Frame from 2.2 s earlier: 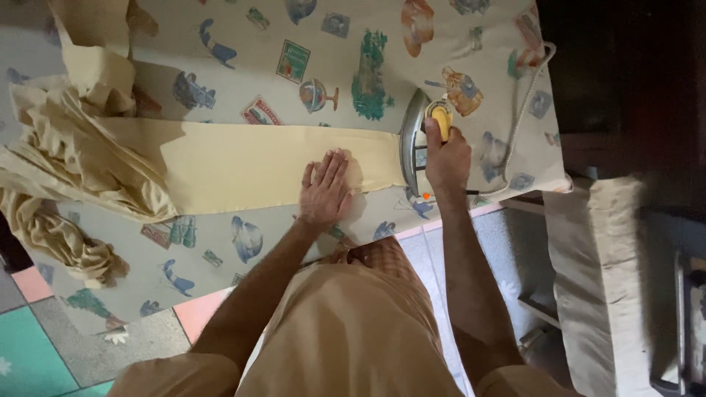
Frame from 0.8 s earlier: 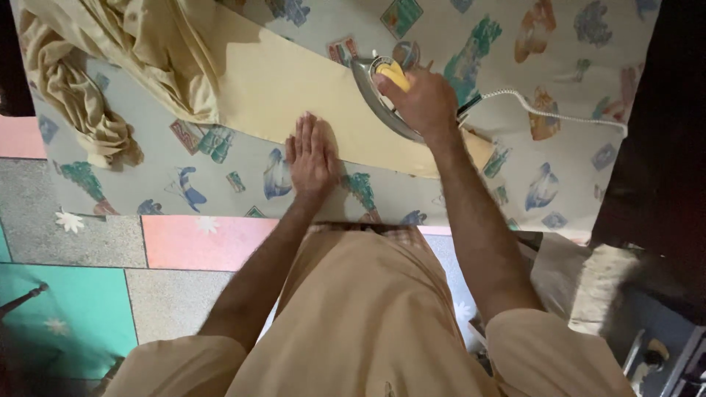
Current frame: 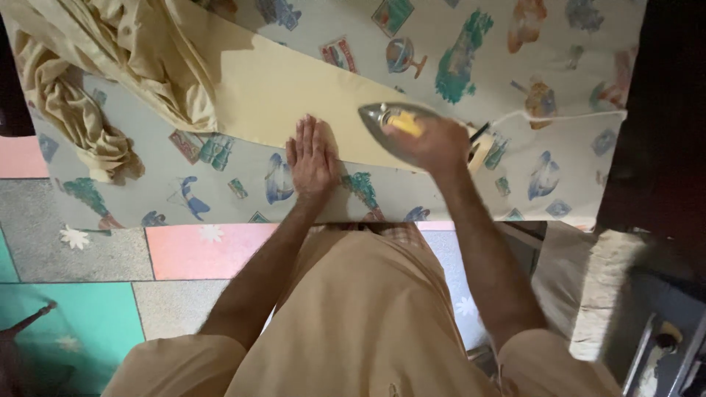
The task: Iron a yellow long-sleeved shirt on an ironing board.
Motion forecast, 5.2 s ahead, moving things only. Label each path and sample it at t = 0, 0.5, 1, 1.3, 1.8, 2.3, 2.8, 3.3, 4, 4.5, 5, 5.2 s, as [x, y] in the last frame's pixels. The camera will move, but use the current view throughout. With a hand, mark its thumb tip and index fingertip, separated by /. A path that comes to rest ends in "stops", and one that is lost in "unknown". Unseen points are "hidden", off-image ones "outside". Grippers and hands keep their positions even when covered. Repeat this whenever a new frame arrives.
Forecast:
steel iron with yellow handle: [410, 132] [404, 143] [397, 152] [428, 116] [590, 19] outside [646, 9] [635, 11] stops
left hand: [328, 147]/[315, 122] [328, 149]/[315, 122] [329, 152]/[320, 126] [344, 155]/[338, 124] [467, 132]/[482, 99] [526, 102]/[563, 56] [511, 115]/[545, 76] [454, 125]/[470, 82] [290, 116]/[292, 77] [284, 174]/[297, 142] [261, 272]/[278, 276] [218, 342]/[223, 360]
right hand: [388, 130]/[415, 129] [382, 135]/[412, 134] [376, 145]/[405, 148] [394, 105]/[418, 117] [554, 25]/[544, 38] [603, 11]/outside [568, 45]/[583, 36] [484, 93]/[510, 83] [288, 113]/[298, 77] [290, 165]/[316, 143] [273, 269]/[300, 278] [240, 339]/[264, 367]

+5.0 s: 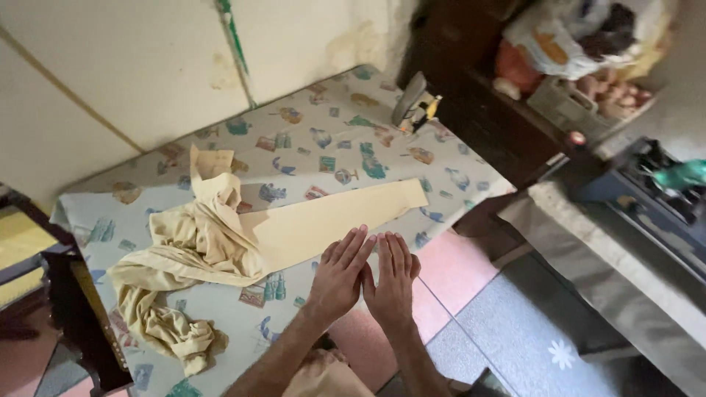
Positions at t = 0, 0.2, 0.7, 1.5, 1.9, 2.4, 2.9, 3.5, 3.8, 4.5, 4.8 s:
left hand: [362, 266]/[372, 237] [369, 294]/[379, 266] [383, 363]/[392, 333] [368, 382]/[386, 370] outside/[402, 395] outside [425, 383]/[454, 377] [507, 390]/[553, 390] outside [547, 396]/[613, 396] [577, 387]/[646, 386]
right hand: [367, 266]/[383, 237] [380, 293]/[402, 267] [394, 355]/[427, 342] [376, 378]/[411, 376] [390, 395]/outside outside [433, 385]/[476, 390] outside outside outside [586, 394]/outside

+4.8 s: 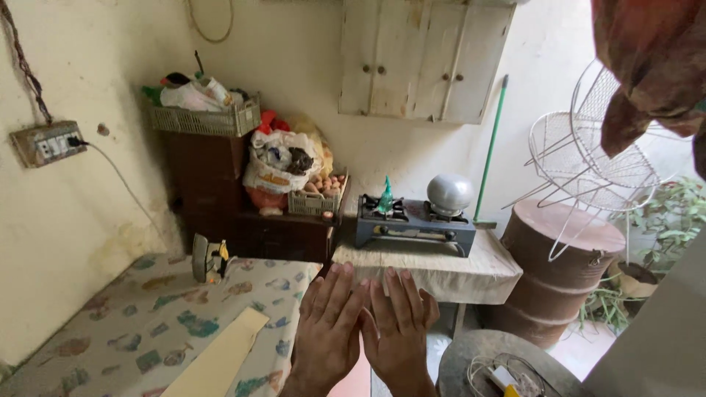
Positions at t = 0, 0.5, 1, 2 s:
left hand: [357, 311]/[361, 282] [363, 288]/[365, 253] [365, 284]/[366, 252] [377, 288]/[380, 258]
right hand: [365, 312]/[376, 282] [369, 288]/[378, 259] [369, 283]/[379, 257] [381, 291]/[392, 262]

